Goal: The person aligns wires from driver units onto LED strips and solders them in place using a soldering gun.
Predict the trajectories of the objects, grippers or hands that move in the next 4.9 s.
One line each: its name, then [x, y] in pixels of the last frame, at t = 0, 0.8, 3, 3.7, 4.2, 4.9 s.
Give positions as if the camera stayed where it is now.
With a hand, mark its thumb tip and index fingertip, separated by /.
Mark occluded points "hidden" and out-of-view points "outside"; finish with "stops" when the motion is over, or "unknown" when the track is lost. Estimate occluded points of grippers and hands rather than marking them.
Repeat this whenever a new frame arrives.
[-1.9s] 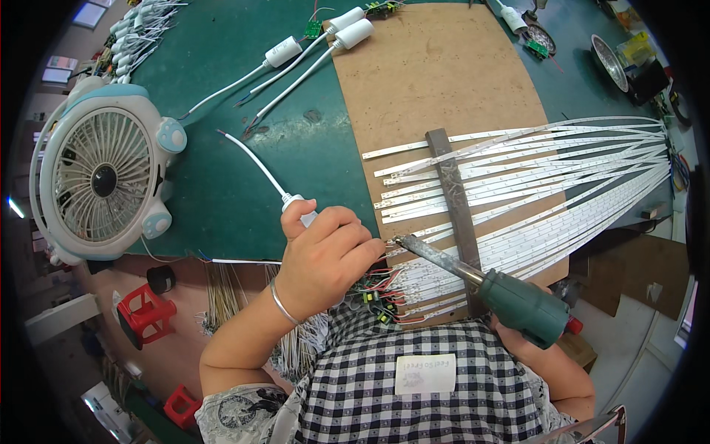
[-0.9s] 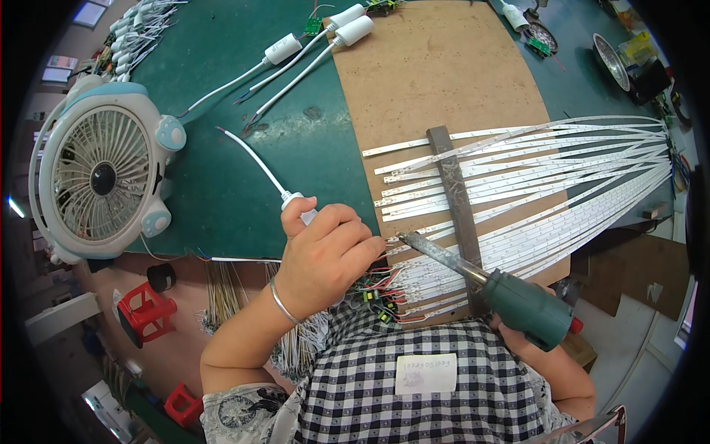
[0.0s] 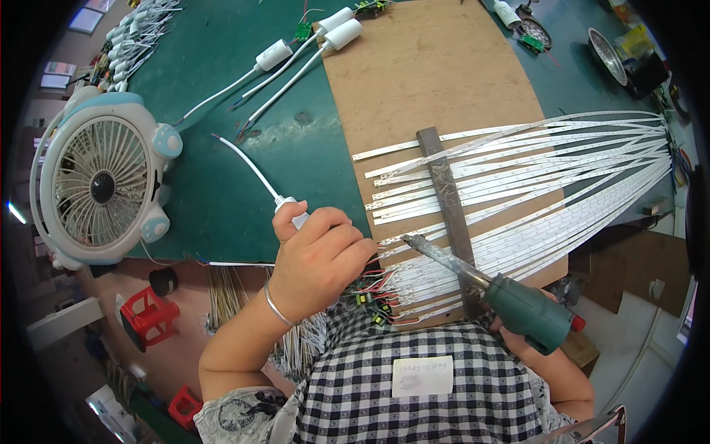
green soldering gun: [511, 302] [509, 300] [519, 293] [539, 277] [550, 261] [573, 245]
driver unit with white cap and cable: [343, 34] [343, 34] [343, 34] [343, 34] [341, 33] [294, 143]
left hand: [359, 250]/[367, 250] [360, 247]/[365, 250] [359, 245]/[363, 244] [281, 109]/[273, 99] [266, 99]/[262, 95] [230, 157]/[225, 152]
right hand: [494, 315]/[490, 313] [494, 315]/[491, 312] [497, 309]/[494, 300] [516, 312]/[515, 273] [522, 300]/[523, 254] [556, 284]/[549, 243]

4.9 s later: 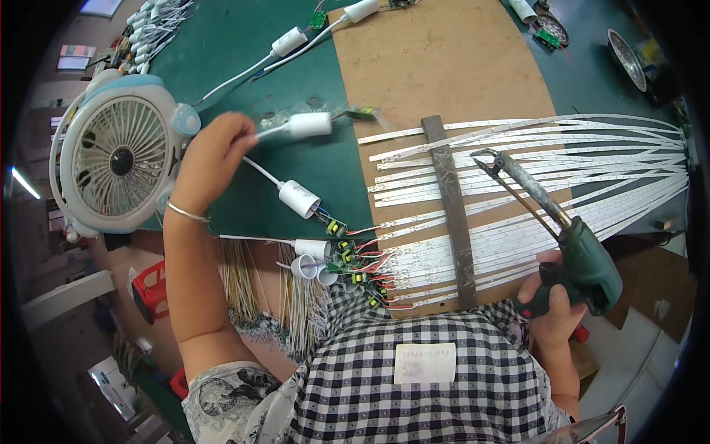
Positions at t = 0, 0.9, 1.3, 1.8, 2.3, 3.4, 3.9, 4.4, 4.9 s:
green soldering gun: [580, 250] [575, 258] [572, 258] [569, 259] [549, 266] [503, 279] [509, 282] [503, 282] [514, 279]
driver unit with white cap and cable: [309, 125] [256, 154] [226, 168] [290, 171] [287, 177] [290, 178] [289, 178] stops
left hand: [249, 136]/[245, 131] [358, 138]/[369, 124] [361, 142]/[368, 135] [371, 205]/[369, 199] [363, 214]/[364, 212] stops
right hand: [559, 287]/[557, 245] [546, 298]/[553, 250] [545, 297]/[552, 250] [541, 299]/[549, 249] [524, 306]/[532, 257] [486, 311]/[484, 289] [488, 314]/[485, 291] [486, 314]/[483, 293] [493, 310]/[493, 292]

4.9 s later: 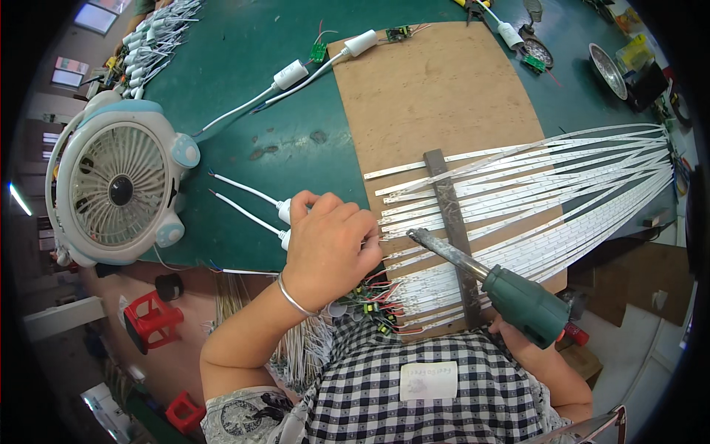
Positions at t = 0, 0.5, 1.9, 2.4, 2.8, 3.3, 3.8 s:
green soldering gun: [510, 293] [506, 291] [493, 296] [529, 280] stops
left hand: [365, 239]/[364, 240] [366, 244]/[370, 237] [370, 238]/[370, 238] [368, 237]/[367, 236] [364, 236]/[364, 235] [363, 237]/[364, 234] [365, 251]/[379, 235]
right hand: [493, 324]/[491, 308] [490, 324]/[490, 304] [486, 329]/[481, 306] [502, 315]/[499, 300] [510, 315]/[505, 283] stops

